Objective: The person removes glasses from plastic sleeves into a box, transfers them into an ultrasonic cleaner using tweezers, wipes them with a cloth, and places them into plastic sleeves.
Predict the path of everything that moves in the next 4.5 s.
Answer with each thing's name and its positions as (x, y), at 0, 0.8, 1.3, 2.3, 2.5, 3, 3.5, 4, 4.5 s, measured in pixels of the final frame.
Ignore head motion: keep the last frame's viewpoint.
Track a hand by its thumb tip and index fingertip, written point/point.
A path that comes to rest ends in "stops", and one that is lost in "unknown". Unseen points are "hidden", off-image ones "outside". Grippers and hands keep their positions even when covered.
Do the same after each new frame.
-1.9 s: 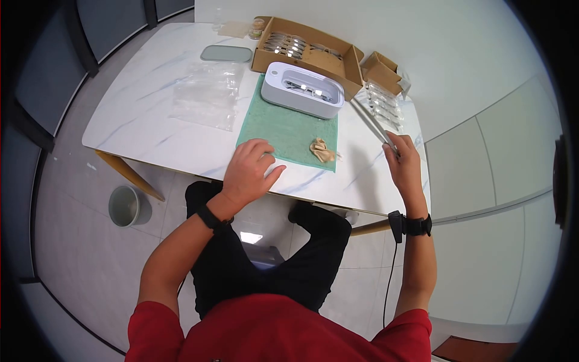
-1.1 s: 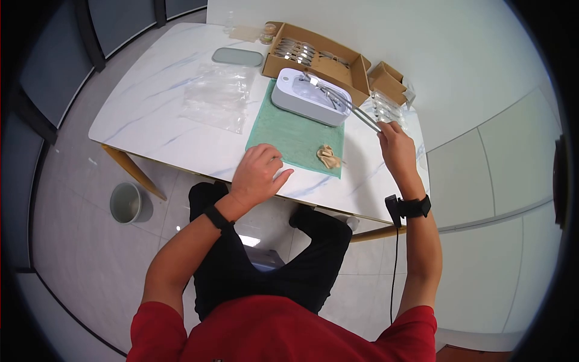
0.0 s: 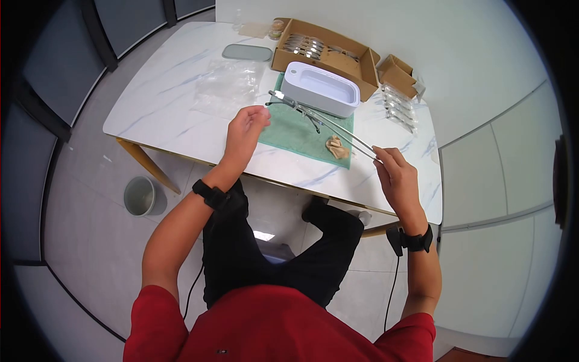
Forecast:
long metal tweezers: (342, 134) (334, 141) (371, 118) (368, 59) (366, 59) (368, 58) (374, 92) (374, 102) (387, 120)
thin dark-framed glasses: (295, 109) (290, 126) stops
thin dark-framed glasses: (344, 53) (344, 53) (344, 53) (344, 53) (342, 51) (343, 48) (329, 73) (325, 89) (325, 89)
left hand: (266, 113)/(264, 109) (254, 121)/(249, 116) (257, 133)/(253, 127) (258, 136)/(254, 131) stops
right hand: (379, 164)/(376, 150) (370, 163)/(368, 150) (392, 146)/(393, 131) (379, 69)/(378, 68) (377, 69)/(376, 66) (390, 73)/(387, 70) (403, 116)/(400, 105) (398, 123)/(396, 109) (388, 139)/(391, 138)

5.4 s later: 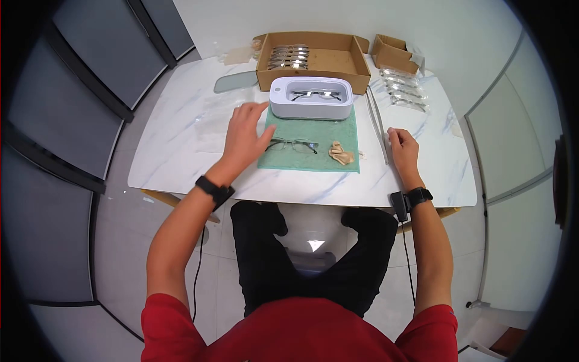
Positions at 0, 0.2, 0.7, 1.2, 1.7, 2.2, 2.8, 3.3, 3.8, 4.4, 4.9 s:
thin dark-framed glasses: (292, 145) (292, 145) (292, 145) (292, 144) (291, 142) (295, 160) (314, 146) (315, 141) (320, 150) (318, 160) (308, 150)
small beige wiping cloth: (341, 153) (341, 153) (341, 153) (341, 153) (337, 153) (297, 150) (325, 162) (316, 169) (338, 137) (335, 159) (309, 173)
left hand: (271, 128)/(266, 106) (280, 111)/(275, 90) (282, 108)/(275, 91) (267, 144)/(272, 135) (267, 154)/(266, 154) (286, 167)/(288, 166) (292, 167)/(297, 169) (297, 167)/(303, 167) (300, 173)/(304, 177) (300, 180)/(308, 183) (295, 176)/(302, 175)
right hand: (390, 131)/(391, 134) (392, 131)/(392, 134) (392, 131)/(391, 134) (393, 129)/(393, 128) (338, 156)/(337, 150) (301, 164)/(297, 155) (325, 163)/(328, 154) (325, 166)/(318, 159) (340, 153)/(340, 145) (342, 156)/(337, 149) (318, 170)/(311, 165)

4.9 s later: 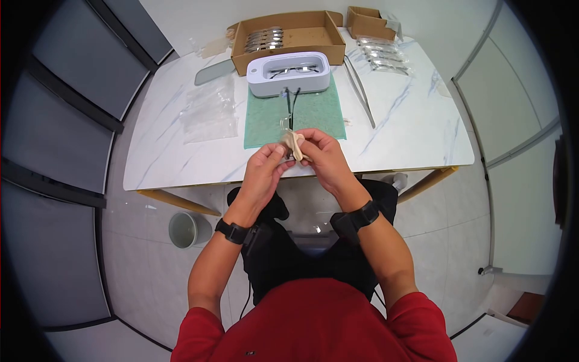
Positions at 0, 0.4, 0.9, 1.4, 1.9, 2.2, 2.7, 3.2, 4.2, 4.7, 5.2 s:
thin dark-framed glasses: (290, 122) (285, 128) (297, 135) (291, 144) (294, 136) (295, 134) (264, 142) (255, 149) (242, 146) (256, 151) (255, 154)
small beige wiping cloth: (293, 144) (324, 113) stops
clear plastic sleeve: (211, 133) (211, 133) (211, 133) (211, 133) (211, 133) (207, 122) (214, 136) (201, 158) (223, 154) (237, 161) (237, 162)
left hand: (279, 149)/(287, 147) (268, 150)/(272, 151) (274, 153)/(276, 152) (266, 150)/(266, 150) (236, 126)/(225, 131) (230, 128)/(225, 132) (238, 140)/(236, 143) (244, 148)/(241, 150) (269, 160)/(267, 160) (234, 150)/(223, 142) (227, 150)/(220, 142)
right hand: (301, 138)/(294, 136) (327, 115)/(328, 102) (314, 131)/(310, 115) (320, 138)/(316, 133) (324, 135)/(321, 130) (324, 135)/(322, 131) (290, 156)/(292, 149) (274, 157)/(277, 151) (271, 153)/(275, 147) (279, 154)/(283, 149) (282, 153)/(283, 149)

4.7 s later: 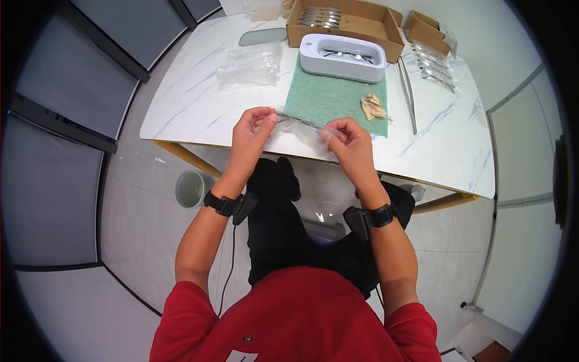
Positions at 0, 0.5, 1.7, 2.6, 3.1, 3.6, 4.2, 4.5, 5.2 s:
clear plastic sleeve: (298, 128) (296, 129) (304, 135) (311, 139) (310, 142) (312, 145) stops
left hand: (275, 118)/(263, 107) (266, 116)/(259, 107) (272, 122)/(270, 115) (272, 123)/(271, 117) (273, 125)/(273, 119) stops
right hand: (322, 134)/(327, 130) (326, 134)/(328, 130) (333, 132)/(329, 130) (338, 130)/(330, 130) (337, 132)/(329, 131) stops

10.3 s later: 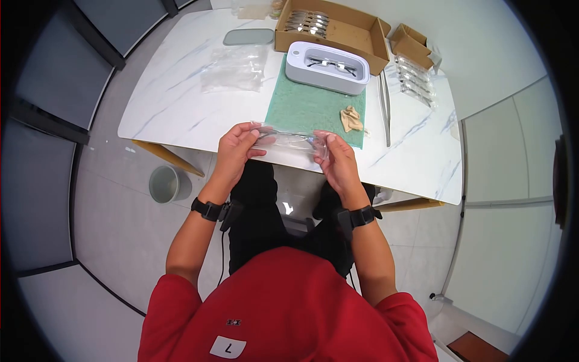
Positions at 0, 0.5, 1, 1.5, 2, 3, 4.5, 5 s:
long metal tweezers: (385, 107) (385, 107) (385, 107) (385, 107) (385, 107) (385, 107) (398, 111) (382, 81)
thin dark-framed glasses: (286, 138) (298, 129) (309, 124) (316, 124) (315, 127) (427, 102) (412, 88) (412, 88)
clear plastic sleeve: (289, 143) (301, 133) (312, 128) (319, 128) (318, 131) (431, 104) (412, 87) (412, 87)
left hand: (255, 132)/(259, 125) (253, 130)/(258, 119) (261, 130)/(270, 129) (262, 124)/(273, 121) (264, 127)/(273, 123) (269, 133)/(267, 118) (266, 133)/(261, 123) (265, 133)/(261, 123)
right hand: (330, 135)/(317, 133) (319, 144)/(312, 135) (325, 141)/(315, 133) (330, 139)/(319, 130) (326, 141)/(317, 131) (435, 108)/(432, 109) (396, 118)/(401, 111) (407, 102)/(405, 87)

